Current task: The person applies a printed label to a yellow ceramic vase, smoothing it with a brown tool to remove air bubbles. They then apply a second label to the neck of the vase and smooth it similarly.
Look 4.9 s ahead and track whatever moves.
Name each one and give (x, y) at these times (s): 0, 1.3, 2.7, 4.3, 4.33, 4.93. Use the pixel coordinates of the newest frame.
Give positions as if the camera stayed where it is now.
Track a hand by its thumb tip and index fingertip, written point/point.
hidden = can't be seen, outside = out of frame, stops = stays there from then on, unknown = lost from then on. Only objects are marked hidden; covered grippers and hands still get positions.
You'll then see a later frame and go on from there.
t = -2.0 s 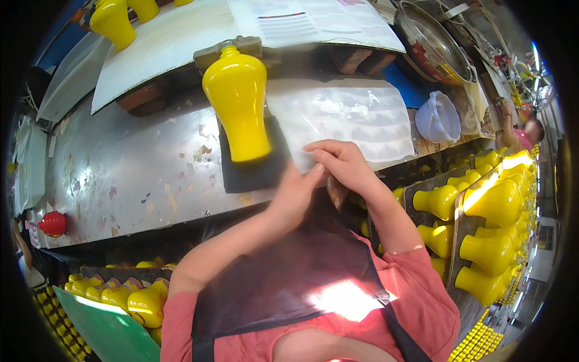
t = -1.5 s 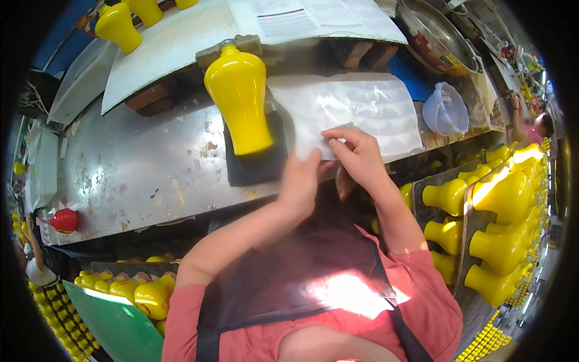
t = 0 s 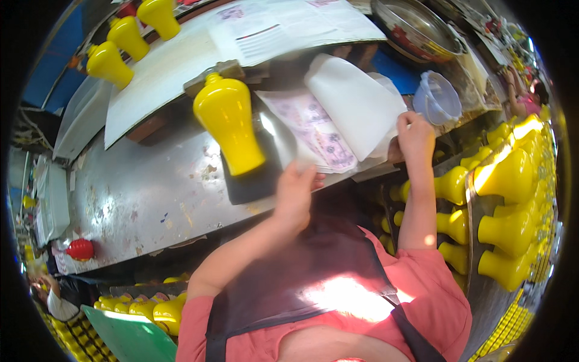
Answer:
white translucent cover sheet: (355, 104) (377, 105) (425, 8) hidden hidden hidden
printed decal sheet: (317, 131) (327, 123) (340, 124) (329, 130) stops
brown scraper tool: (395, 151) (394, 144) (470, 67) (405, 150) (406, 157) (395, 165)
left hand: (314, 166)/(314, 161) (308, 166)/(307, 159) (308, 172)/(308, 169) (223, 129)/(195, 114) (223, 129)/(196, 115) (233, 128)/(202, 111)
right hand: (404, 116)/(405, 120) (396, 114)/(400, 113) (488, 45)/(483, 41) (400, 113)/(400, 110) (403, 121)/(403, 117) (392, 130)/(388, 127)

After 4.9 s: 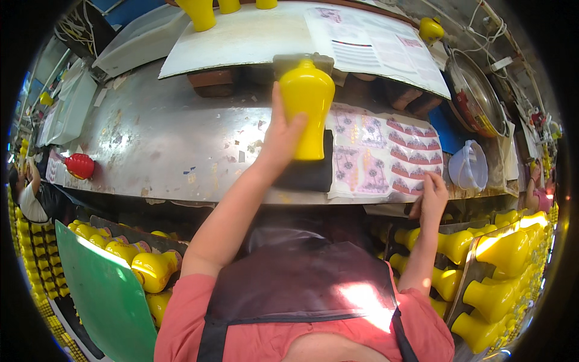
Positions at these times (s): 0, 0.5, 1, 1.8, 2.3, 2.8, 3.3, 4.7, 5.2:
patterned label strip: (409, 189) (409, 189) (409, 189) (409, 189) (414, 191) (418, 189) (363, 170) (304, 152) (311, 153)
brown scraper tool: (416, 208) (329, 165) (413, 226) (424, 218) (416, 214) (421, 217) (380, 219) (345, 194) (345, 195)
left hand: (302, 115)/(276, 87) (307, 116)/(273, 84) (298, 137)/(272, 101) (305, 162)/(284, 124) (299, 162)/(283, 126) (302, 165)/(290, 132) (343, 194)/(350, 179) (274, 153)/(275, 139) (292, 147)/(280, 119)
right hand: (425, 177)/(423, 174) (324, 122)/(331, 89) (428, 201)/(431, 192) (433, 197)/(431, 202) (426, 189)/(422, 208) (428, 190)/(427, 192) (371, 166)/(372, 143) (340, 151)/(341, 147) (336, 149)/(345, 130)

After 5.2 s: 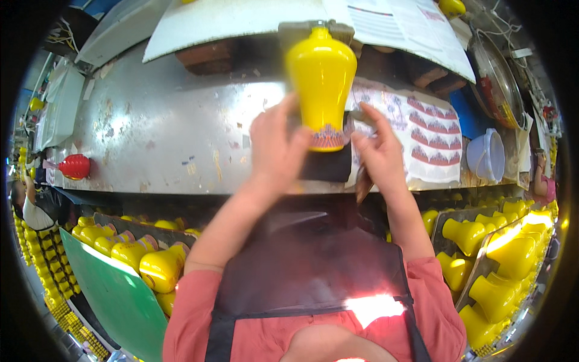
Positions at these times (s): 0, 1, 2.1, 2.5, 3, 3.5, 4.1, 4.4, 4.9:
brown scraper tool: (363, 184) (356, 176) (367, 176) (361, 180) (355, 176) (355, 176) (372, 126) (329, 115) (347, 115)
left hand: (305, 131)/(289, 98) (321, 141)/(295, 102) (296, 129)/(294, 95) (281, 118)/(283, 92) (313, 132)/(298, 100) (309, 131)/(297, 101) (310, 131)/(298, 100) (308, 131)/(298, 103) (292, 132)/(292, 113)
right hand: (354, 133)/(364, 109) (333, 137)/(345, 106) (346, 130)/(348, 101) (340, 132)/(347, 98) (335, 130)/(347, 97) (336, 131)/(348, 99) (379, 106)/(370, 100) (340, 128)/(335, 112) (352, 126)/(349, 106)

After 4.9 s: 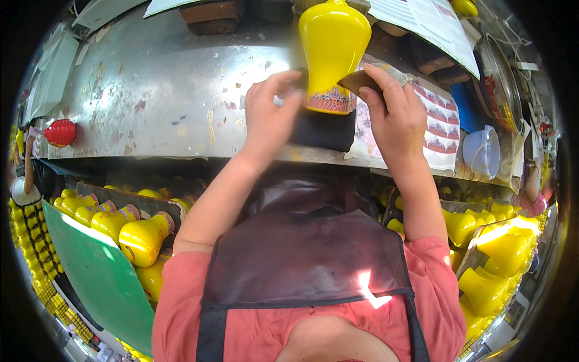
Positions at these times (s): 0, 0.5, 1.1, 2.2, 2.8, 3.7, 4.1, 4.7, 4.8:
patterned label strip: (327, 100) (329, 104) (330, 98) (333, 100) (330, 99) (337, 103) stops
brown scraper tool: (356, 82) (320, 86) (363, 86) hidden hidden (351, 146) stops
left hand: (293, 97)/(295, 77) (311, 129)/(310, 97) (314, 133)/(307, 96) (321, 134)/(313, 93) (321, 136)/(312, 94) (313, 92)/(311, 69) (308, 87)/(307, 65) (326, 126)/(312, 88) (327, 125)/(310, 85)
right hand: (359, 94)/(360, 73) (337, 87)/(330, 71) (361, 96)/(367, 86) (340, 133)/(354, 93) (328, 104)/(351, 50) (336, 107)/(370, 58) (336, 108)/(371, 59) (342, 106)/(373, 60) (341, 106)/(372, 60)

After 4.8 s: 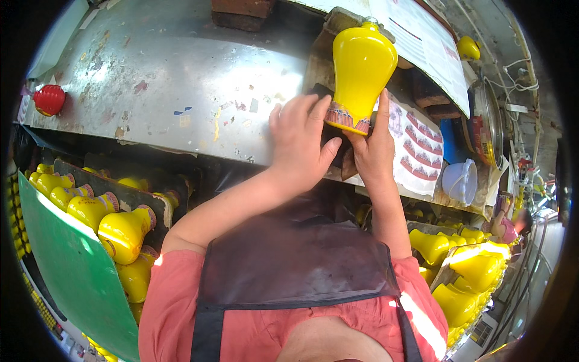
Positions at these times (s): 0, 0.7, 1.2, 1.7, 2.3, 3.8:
right hand: (346, 126)/(383, 89) (346, 126)/(381, 91) (346, 127)/(381, 90) (346, 126)/(381, 90) (347, 125)/(381, 87) (334, 127)/(376, 85)

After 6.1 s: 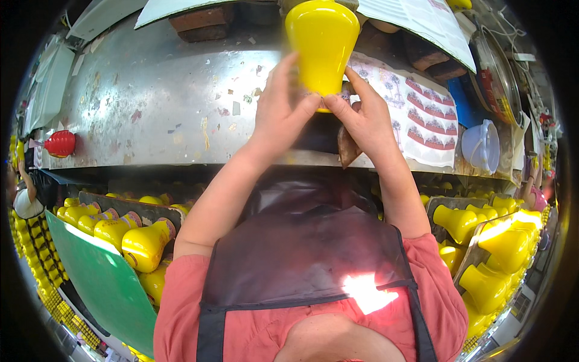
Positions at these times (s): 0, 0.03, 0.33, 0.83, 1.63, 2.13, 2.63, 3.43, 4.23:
patterned label strip: (322, 102) (322, 102) (322, 103) (323, 104) (335, 103) (328, 104) (320, 106) (317, 100) (320, 100)
brown scraper tool: (347, 145) (347, 145) (350, 147) (349, 145) (363, 149) (356, 147) (346, 138) (357, 145) (356, 155)
left hand: (313, 96)/(293, 55) (313, 96)/(294, 55) (316, 102)/(295, 55) (321, 102)/(292, 56) (324, 104)/(295, 58) (324, 105)/(296, 51) (319, 100)/(291, 56) (318, 110)/(304, 55) (301, 89)/(292, 52)
right hand: (325, 96)/(341, 65) (325, 96)/(342, 64) (326, 101)/(342, 67) (333, 100)/(341, 69) (345, 103)/(345, 105) (341, 102)/(339, 104) (327, 88)/(338, 70) (341, 98)/(336, 77) (339, 107)/(337, 77)

